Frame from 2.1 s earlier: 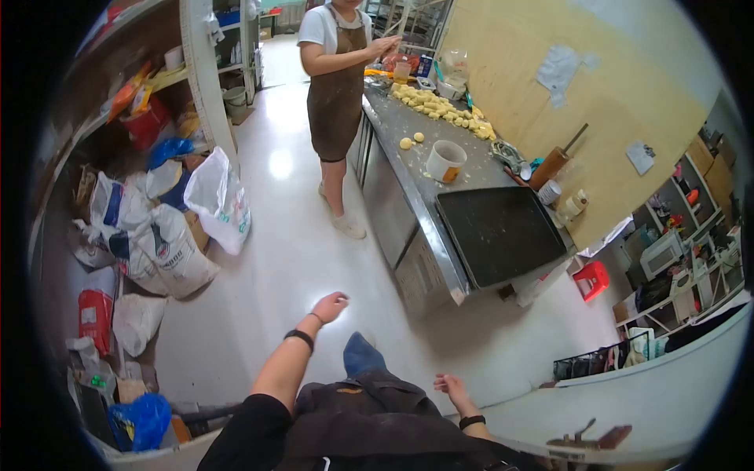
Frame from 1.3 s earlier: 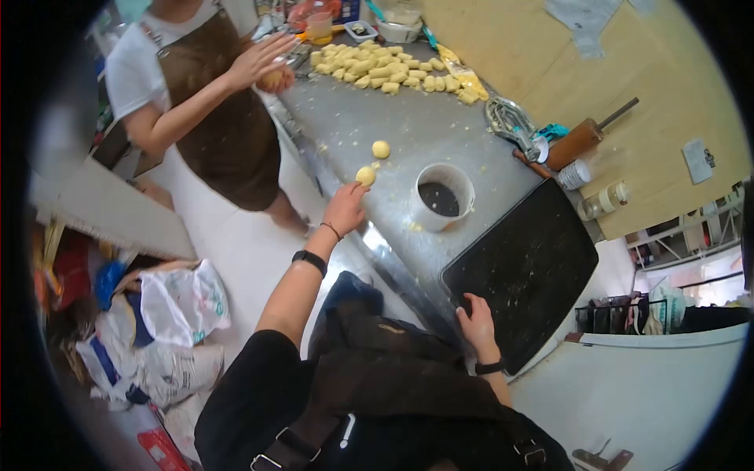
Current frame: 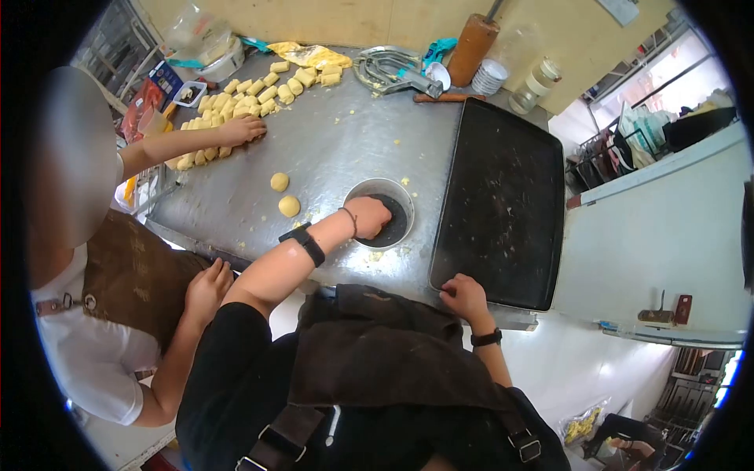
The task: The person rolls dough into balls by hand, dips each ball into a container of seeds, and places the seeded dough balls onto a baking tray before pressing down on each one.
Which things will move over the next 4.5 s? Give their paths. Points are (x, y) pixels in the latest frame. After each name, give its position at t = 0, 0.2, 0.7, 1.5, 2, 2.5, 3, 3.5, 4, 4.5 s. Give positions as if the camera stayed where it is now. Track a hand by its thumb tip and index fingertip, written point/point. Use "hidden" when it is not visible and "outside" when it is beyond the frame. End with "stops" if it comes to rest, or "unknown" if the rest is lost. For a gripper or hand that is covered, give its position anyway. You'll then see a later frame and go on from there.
yellow dough ball: (376, 227) (386, 236) (412, 258) hidden hidden (462, 262) stops
yellow dough ball: (289, 206) (289, 206) (289, 206) (289, 206) (289, 206) (289, 206) (294, 206) (336, 194) (383, 233) (437, 263)
left hand: (372, 231)/(380, 224) (369, 235)/(378, 228) (403, 265)/(410, 229) (378, 281)/(388, 247) (374, 270)/(383, 237) (289, 210)/(287, 202) (300, 215)/(295, 197) (343, 202)/(346, 187) (381, 236)/(390, 226) (418, 258)/(423, 239)
right hand: (444, 294)/(447, 290) (447, 297)/(448, 288) (408, 278)/(414, 243) (458, 245)/(481, 222) (449, 239)/(465, 220) (467, 262)/(488, 250) (475, 257)/(490, 246) (488, 264)/(500, 253) (485, 265)/(500, 247) (428, 271)/(440, 244)

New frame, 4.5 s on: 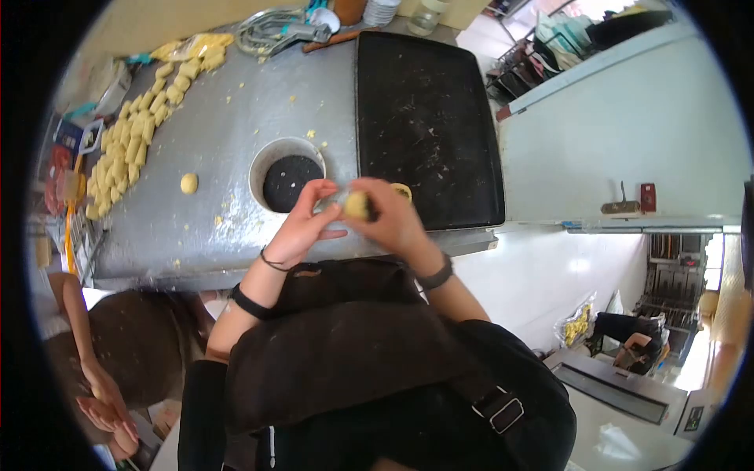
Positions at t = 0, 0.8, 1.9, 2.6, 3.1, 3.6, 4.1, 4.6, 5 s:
yellow dough ball: (359, 206) hidden (444, 197) stops
yellow dough ball: (188, 183) (188, 183) (191, 180) (237, 182) (301, 186) (417, 195) (490, 197) (485, 200) (481, 201)
left hand: (335, 208)/(336, 185) (352, 244)/(351, 226) (197, 186)/(191, 166) (302, 190)/(308, 186) (303, 183)/(308, 152) (368, 204)/(371, 191) (412, 206)/(414, 202) (408, 209)/(410, 206) (350, 217)/(353, 210)
right hand: (350, 219)/(354, 184) (422, 183)/(434, 159) (459, 193)/(470, 176) (435, 218)/(449, 195) (364, 223)/(377, 178) (412, 212)/(418, 185) (480, 204)/(494, 180) (466, 186)/(479, 167) (483, 197)/(502, 175)

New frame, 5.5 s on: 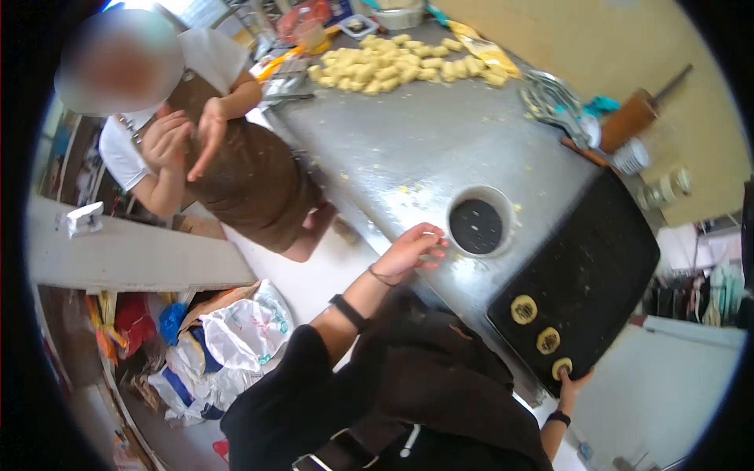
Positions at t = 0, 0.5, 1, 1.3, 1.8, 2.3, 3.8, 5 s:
yellow dough ball: hidden hidden hidden (392, 79) (420, 120) (463, 194) hidden (469, 234)
left hand: (435, 237)/(441, 236) (395, 94)/(396, 79) (390, 76)/(395, 71) (383, 74)/(389, 68) (410, 100)/(432, 104) (449, 159)/(476, 165) (440, 253)/(457, 257) unknown
right hand: (565, 372)/(593, 365) (582, 364)/(602, 364) (582, 279)/(612, 274) (579, 112)/(662, 115) unknown

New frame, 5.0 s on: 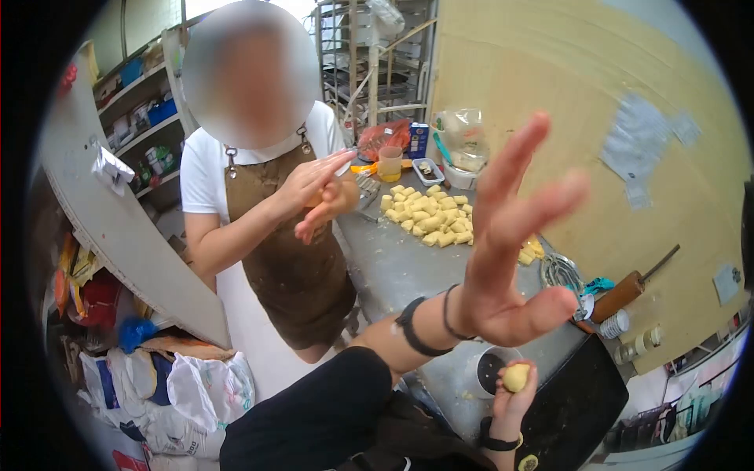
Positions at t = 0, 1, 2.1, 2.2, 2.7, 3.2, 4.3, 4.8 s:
yellow dough ball: (516, 377) (517, 366) (513, 366) (512, 362) (490, 345) (462, 325) (486, 351) (499, 372)
left hand: (572, 310)/(558, 160) (539, 290)/(542, 243) (497, 227)/(438, 119) (498, 193)/(446, 104) (521, 209)/(495, 132) (474, 284)/(499, 288) (487, 326)/(500, 325) (512, 363)/(517, 364)
right hand: (535, 367)/(523, 361) (535, 355)/(524, 349) (531, 355)/(521, 349) (531, 352)/(518, 346) (529, 358)/(519, 351) (452, 322)/(475, 290) (498, 347)/(513, 330) (538, 395)/(551, 379)

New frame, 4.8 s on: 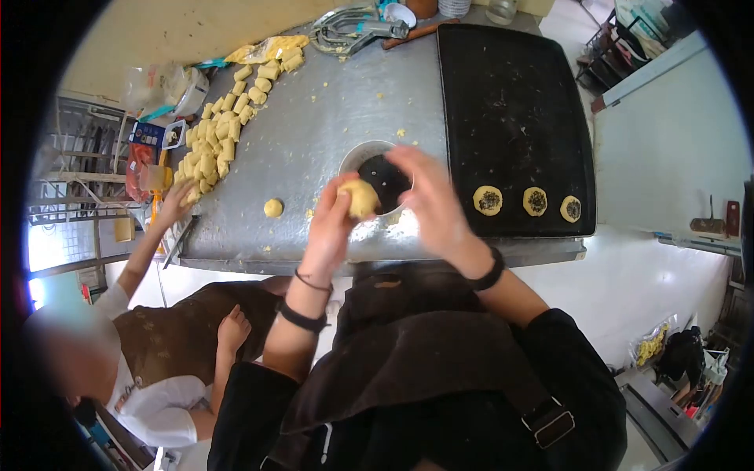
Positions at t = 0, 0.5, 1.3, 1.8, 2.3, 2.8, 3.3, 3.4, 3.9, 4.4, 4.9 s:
yellow dough ball: (358, 199) (416, 171) (486, 140) (482, 145) stops
left hand: (344, 189)/(357, 175) (401, 191)/(403, 179) (374, 226)/(374, 203) (359, 248)/(352, 226) (330, 246)/(326, 224) (336, 259)/(336, 243) (314, 226)/(310, 216) (294, 208)/(282, 199) (235, 150)/(218, 143) (238, 145)/(227, 136) (239, 128)/(242, 126)
right hand: (402, 195)/(397, 156) (544, 174)/(538, 152) (482, 147)/(486, 130) (453, 127)/(458, 103) (470, 123)/(475, 114) (483, 149)/(501, 136) (485, 149)/(500, 137) (495, 150)/(505, 137) (483, 152)/(485, 132) (465, 139)/(470, 117) (363, 127)/(365, 92)

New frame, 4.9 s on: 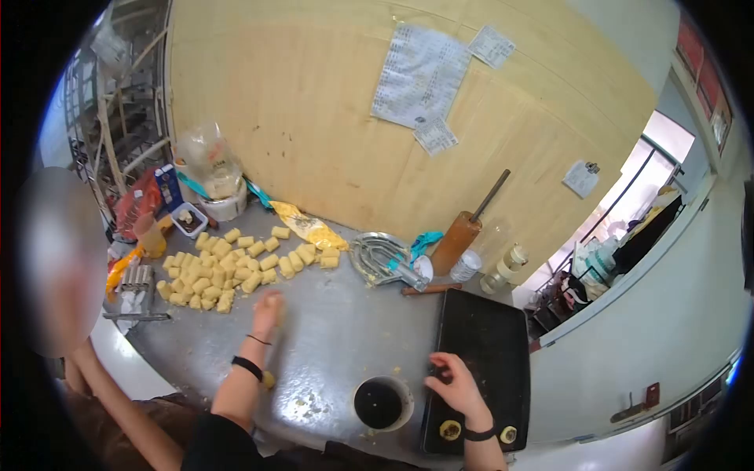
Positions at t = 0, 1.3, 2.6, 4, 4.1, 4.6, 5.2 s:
yellow dough ball: hidden hidden (374, 464) outside outside outside (316, 459)
left hand: (279, 299)/(281, 297) (322, 436)/(345, 433) (348, 442)/(345, 393) (400, 470)/(382, 431) outside/(411, 445) (305, 466)/(327, 449) (302, 451)/(305, 435)
right hand: (428, 381)/(433, 358) (341, 443)/(338, 424) (395, 468)/(386, 417) outside/(411, 452) outside/(455, 426) unknown

